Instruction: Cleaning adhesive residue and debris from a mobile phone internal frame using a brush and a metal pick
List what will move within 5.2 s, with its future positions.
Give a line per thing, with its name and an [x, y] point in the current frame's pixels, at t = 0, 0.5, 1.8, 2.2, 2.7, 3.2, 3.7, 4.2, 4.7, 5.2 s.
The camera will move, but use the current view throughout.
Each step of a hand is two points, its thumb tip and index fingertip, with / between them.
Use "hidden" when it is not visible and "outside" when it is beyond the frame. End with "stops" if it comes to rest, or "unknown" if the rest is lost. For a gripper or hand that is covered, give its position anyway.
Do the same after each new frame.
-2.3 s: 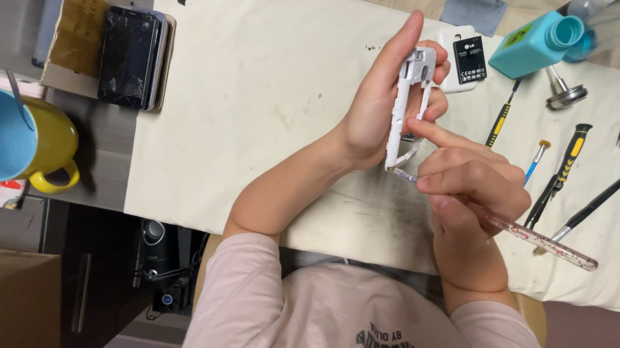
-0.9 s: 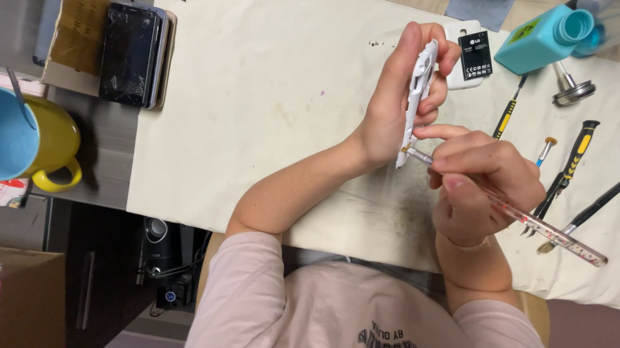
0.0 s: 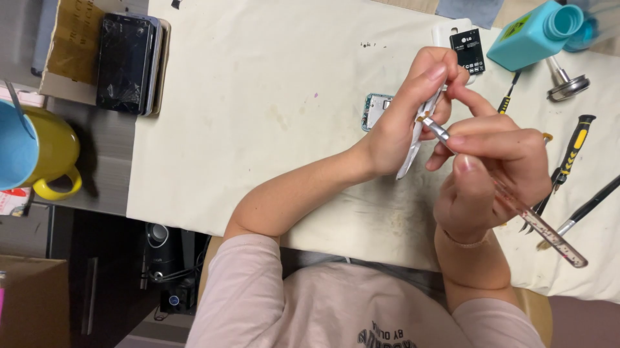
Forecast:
white plastic phone frame: [420, 126] [358, 47] [345, 24] [361, 27] [392, 30] [394, 41] [396, 40] [410, 49] [420, 53] [407, 48]
brush with clear pink glitter handle: [502, 191] hidden hidden [501, 49] [480, 110] [469, 123] [474, 136] [470, 131] [480, 124] [484, 135]
left hand: [439, 67]/[454, 80] outside outside outside [365, 4]/outside [368, 13]/outside [366, 18]/outside [372, 24]/[475, 12] [393, 38]/[473, 16] [377, 21]/[473, 11]
right hand: [469, 153]/[460, 145] outside outside [483, 19]/outside [443, 81]/[431, 78] [442, 91]/[433, 87] [446, 106]/[431, 107] [469, 119]/[457, 116] [477, 123]/[468, 100] [451, 116]/[445, 102]

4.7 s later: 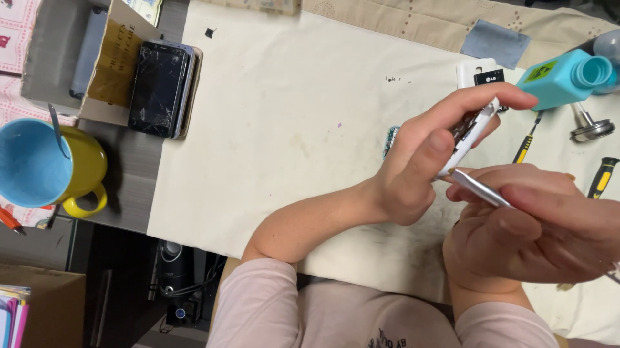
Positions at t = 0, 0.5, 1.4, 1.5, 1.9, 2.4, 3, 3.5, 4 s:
white plastic phone frame: [469, 137] [459, 137] [465, 158] [467, 158] [468, 162] [468, 164] [463, 155] [438, 153] [425, 151]
brush with clear pink glitter handle: [533, 220] [539, 236] [574, 250] [572, 262] [587, 236] [604, 218] outside [518, 207] [506, 209]
left hand: [448, 128]/[521, 105] [437, 120]/[524, 104] [439, 156]/[520, 116] [443, 160]/[521, 119] [444, 162]/[520, 124] [448, 159]/[528, 130] [380, 151]/[534, 93] [404, 140]/[500, 102] [375, 119]/[490, 106]
right hand: [534, 225]/[517, 189] [507, 216]/[494, 190] [542, 221]/[519, 198] [533, 236]/[515, 208] [553, 205]/[534, 186] [576, 191]/[559, 174] [600, 180]/[588, 151] [500, 178]/[507, 146] [486, 181]/[484, 157]

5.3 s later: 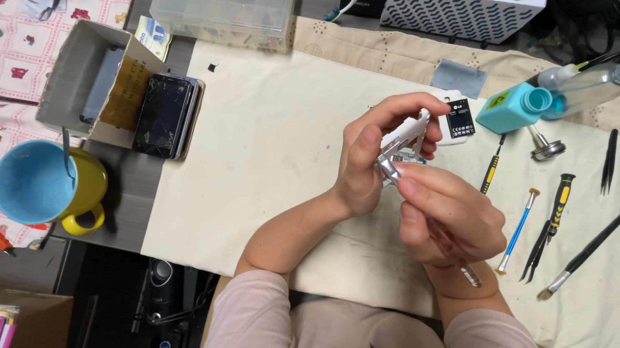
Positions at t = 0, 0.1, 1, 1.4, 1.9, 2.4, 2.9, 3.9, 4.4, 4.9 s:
white plastic phone frame: [403, 145] [402, 145] [402, 143] [401, 145] [403, 143] [400, 138] [400, 137] [391, 131] stops
brush with clear pink glitter handle: [429, 220] [426, 224] [435, 214] [457, 200] [473, 186] [470, 183] [453, 196] [413, 219] [418, 214] [442, 196]
left hand: [377, 122]/[441, 113] [375, 123]/[441, 112] [375, 118]/[441, 109] [375, 121]/[443, 113] [379, 116]/[440, 108] [371, 113]/[429, 107] [375, 114]/[430, 105] [365, 107]/[417, 97] [362, 106]/[419, 97] [361, 106]/[417, 106]
right hand: [412, 198]/[403, 184] [408, 200]/[397, 188] [415, 194]/[407, 180] [441, 179]/[433, 163] [456, 165]/[454, 147] [455, 160]/[453, 145] [439, 173]/[436, 158] [394, 194]/[386, 187] [403, 195]/[395, 180] [426, 178]/[420, 162]

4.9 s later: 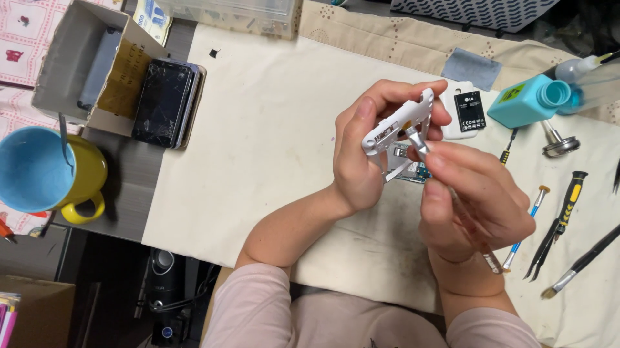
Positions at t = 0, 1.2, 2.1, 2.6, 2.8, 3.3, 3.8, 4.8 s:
white plastic phone frame: [399, 131] [397, 134] [393, 132] [391, 134] [391, 134] [396, 134] [395, 136] [383, 128]
brush with clear pink glitter handle: [452, 197] [446, 199] [425, 209] [455, 193] [465, 190] [474, 188] [487, 198] [478, 205]
left hand: [370, 100]/[429, 101] [366, 95]/[435, 98] [361, 91]/[431, 98] [360, 89]/[436, 99] [362, 89]/[437, 101] [369, 87]/[442, 104] [365, 72]/[430, 103] [352, 64]/[429, 101]
right hand: [436, 178]/[430, 161] [431, 180]/[424, 166] [412, 188]/[402, 175] [441, 174]/[435, 157] [450, 165]/[448, 147] [459, 163]/[457, 145] [467, 168]/[465, 157] [452, 173]/[449, 163]

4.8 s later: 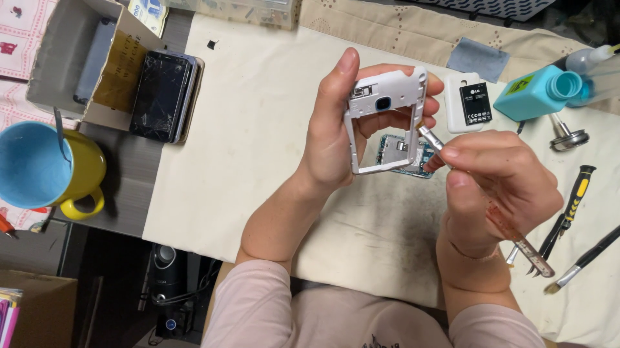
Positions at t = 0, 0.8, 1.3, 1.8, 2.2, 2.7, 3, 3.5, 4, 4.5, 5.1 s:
white plastic phone frame: [386, 120] [377, 114] [359, 105] [356, 103] [351, 103] [350, 103] [344, 102] [344, 100] [354, 103] [378, 110] [395, 115]
brush with clear pink glitter handle: [484, 200] [495, 214] [497, 214] [485, 216] [470, 212] [445, 212] [443, 216] [436, 222] [435, 219] [436, 208] [434, 190]
left hand: [353, 52]/[435, 91] [337, 48]/[423, 81] [306, 42]/[393, 60] [296, 47]/[370, 51] [289, 50]/[359, 50] [289, 53]/[358, 50] [280, 54]/[348, 50] [281, 56]/[349, 55] [312, 49]/[371, 53] [355, 61]/[404, 66] [384, 69]/[421, 75]
right hand: [458, 167]/[454, 157] [460, 172]/[453, 174] [459, 174]/[451, 174] [449, 177]/[442, 178] [441, 177]/[434, 176] [426, 181]/[415, 183] [426, 181]/[412, 183] [405, 185]/[395, 197] [402, 182]/[393, 191] [408, 182]/[397, 179] [420, 169]/[416, 160]

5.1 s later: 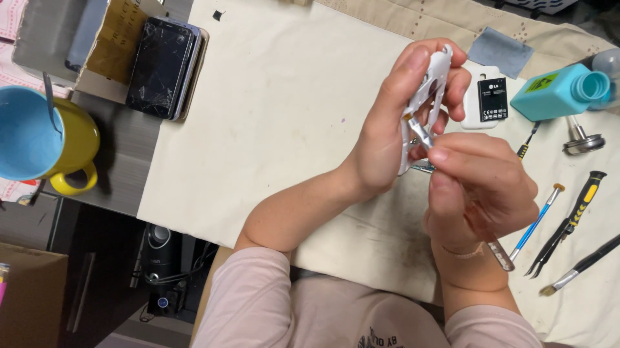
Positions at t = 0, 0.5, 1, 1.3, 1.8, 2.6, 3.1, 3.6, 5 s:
white plastic phone frame: [423, 106] [427, 109] [426, 107] [424, 93] [409, 85] [418, 108] [414, 109] [390, 130] [416, 137]
brush with clear pink glitter handle: [458, 191] [511, 161] [484, 153] [481, 156] [488, 171] [519, 190] [503, 201] [491, 221] [465, 225]
left hand: [419, 53]/[457, 63] [424, 50]/[447, 56] [428, 49]/[452, 52] [403, 42]/[447, 43] [381, 45]/[437, 38] [394, 94]/[464, 70] [386, 96]/[460, 70] [331, 128]/[433, 97] [362, 130]/[455, 106]
right hand: [445, 167]/[441, 157] [490, 126]/[495, 119] [457, 120]/[464, 113] [450, 120]/[454, 117] [453, 140]/[449, 134] [474, 146]/[480, 149] [456, 155]/[460, 162] [445, 176]/[441, 187] [440, 208]/[436, 196]

